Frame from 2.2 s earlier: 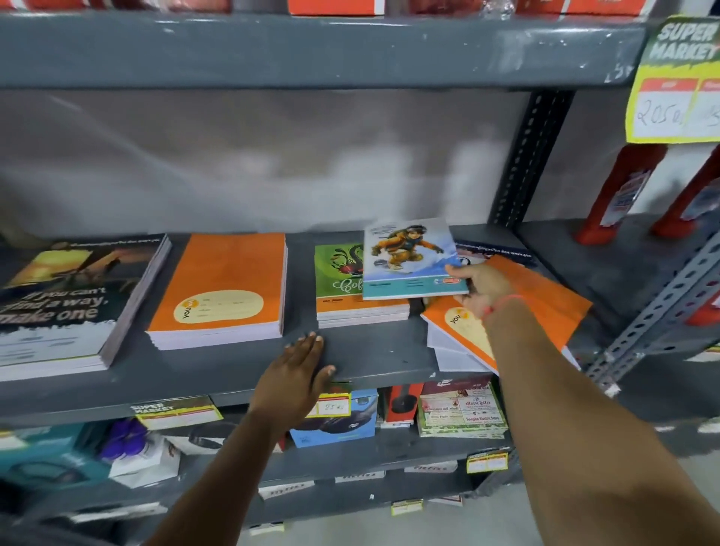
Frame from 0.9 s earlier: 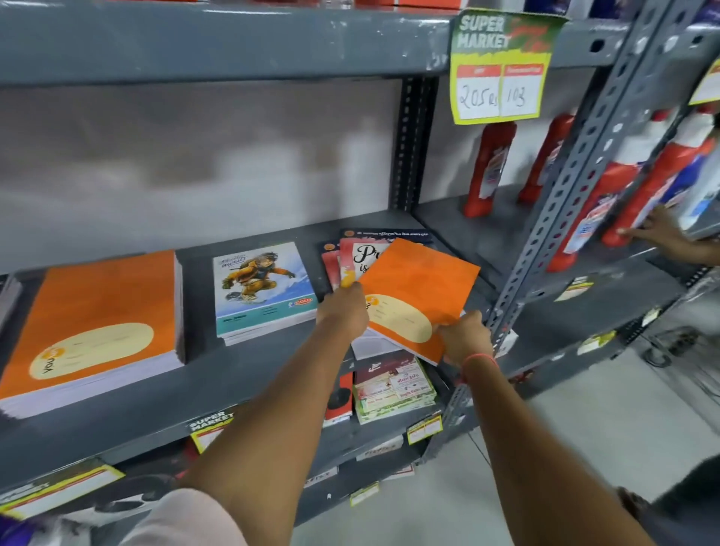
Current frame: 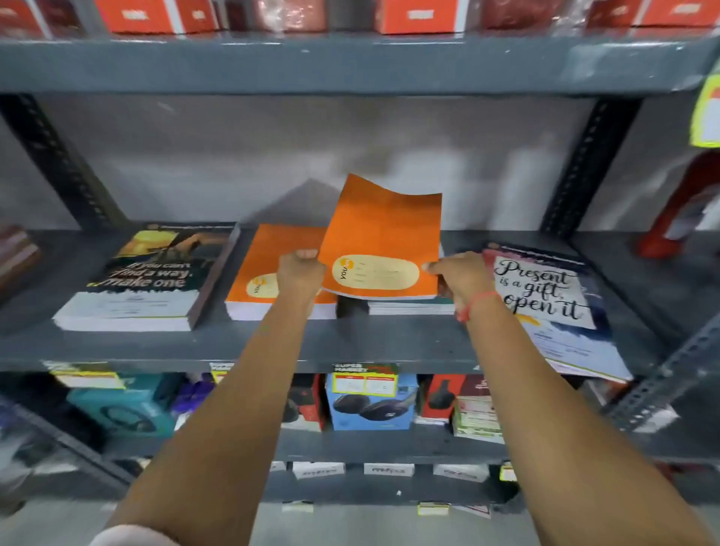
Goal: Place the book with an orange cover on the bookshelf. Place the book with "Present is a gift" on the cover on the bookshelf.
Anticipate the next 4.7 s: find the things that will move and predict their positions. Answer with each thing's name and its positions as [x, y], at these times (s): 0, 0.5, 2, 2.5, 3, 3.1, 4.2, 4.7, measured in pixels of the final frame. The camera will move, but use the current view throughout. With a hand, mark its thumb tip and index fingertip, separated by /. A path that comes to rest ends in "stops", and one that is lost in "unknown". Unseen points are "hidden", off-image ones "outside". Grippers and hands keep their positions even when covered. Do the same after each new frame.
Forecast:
orange notebook: [382, 242] [281, 266] [290, 267] stops
"Present is a gift" notebook: [548, 306] [548, 306] [550, 304] [486, 249] [210, 233] [176, 239] [159, 273] [159, 273]
"Present is a gift" notebook: hidden [514, 331] [514, 331] [514, 331] [514, 331] [514, 331] [514, 331] [537, 309]
left hand: [326, 271]/[335, 258] [237, 289]/[244, 284] [495, 325]/[503, 325] [419, 290]/[437, 283] [112, 281]/[123, 265] [74, 285]/[77, 278] [287, 279]/[292, 278] [480, 355]/[483, 366]
right hand: [418, 270]/[432, 273] [334, 288]/[335, 299] [629, 358]/[640, 357] unknown

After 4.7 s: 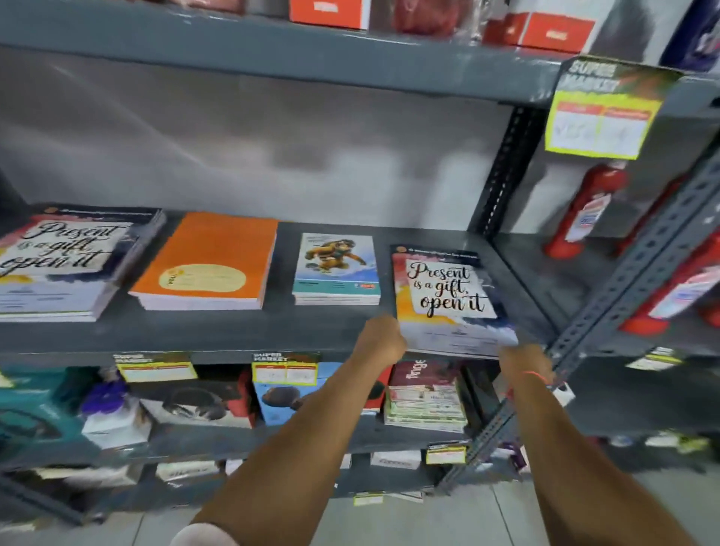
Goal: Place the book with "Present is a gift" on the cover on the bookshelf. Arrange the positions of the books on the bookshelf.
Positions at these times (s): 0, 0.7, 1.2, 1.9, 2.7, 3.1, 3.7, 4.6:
"Present is a gift" notebook: [448, 298] [458, 295] [400, 235] [8, 224] [11, 258] [3, 259] [0, 258] [5, 255]
left hand: [395, 342]/[396, 352] [407, 325]/[410, 316] [341, 276]/[350, 268] outside outside outside outside outside
right hand: [505, 353]/[526, 354] [519, 337]/[516, 338] [465, 283]/[468, 274] [91, 275]/[107, 265] [86, 287]/[123, 280] [59, 283]/[109, 275] [42, 295]/[90, 275] [59, 310]/[90, 282]

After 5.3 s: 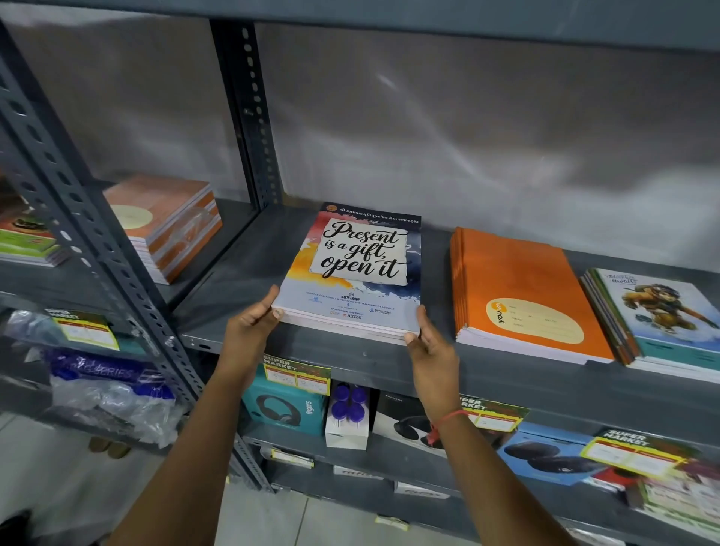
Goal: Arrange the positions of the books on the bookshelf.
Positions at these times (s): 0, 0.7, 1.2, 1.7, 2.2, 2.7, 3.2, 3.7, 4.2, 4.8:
left hand: [283, 313]/[277, 289] [282, 309]/[273, 292] [282, 305]/[273, 287] [279, 311]/[274, 292] [279, 308]/[274, 289] [276, 305]/[272, 290] [278, 308]/[273, 292] [434, 325]/[426, 287] [484, 315]/[465, 298] [484, 332]/[468, 309]
right hand: [405, 333]/[418, 306] [407, 332]/[418, 307] [407, 325]/[422, 302] [406, 320]/[419, 305] [411, 327]/[421, 305] [411, 328]/[421, 307] [413, 328]/[422, 307] [574, 344]/[582, 318] [595, 333]/[595, 312] [592, 356]/[600, 320]

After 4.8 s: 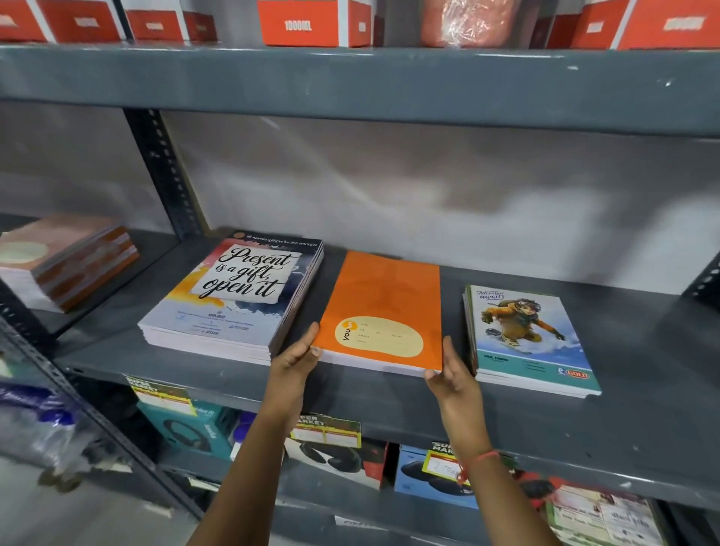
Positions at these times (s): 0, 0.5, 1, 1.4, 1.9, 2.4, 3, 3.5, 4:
blue notebook with cartoon character: [530, 337] [530, 337] [530, 337] [530, 337] [530, 337] [530, 337] [516, 332] [510, 332] [508, 328]
left hand: [322, 350]/[319, 328] [322, 347]/[318, 327] [323, 343]/[317, 329] [324, 342]/[318, 329] [317, 347]/[315, 332] [365, 344]/[334, 304] [502, 368]/[479, 341] [492, 371]/[479, 346] [488, 372]/[477, 349]
right hand: [421, 369]/[441, 335] [422, 364]/[436, 336] [422, 362]/[434, 337] [423, 361]/[435, 336] [423, 360]/[436, 338] [467, 374]/[469, 350] [581, 373]/[580, 348] [594, 392]/[588, 361] [594, 389]/[588, 362]

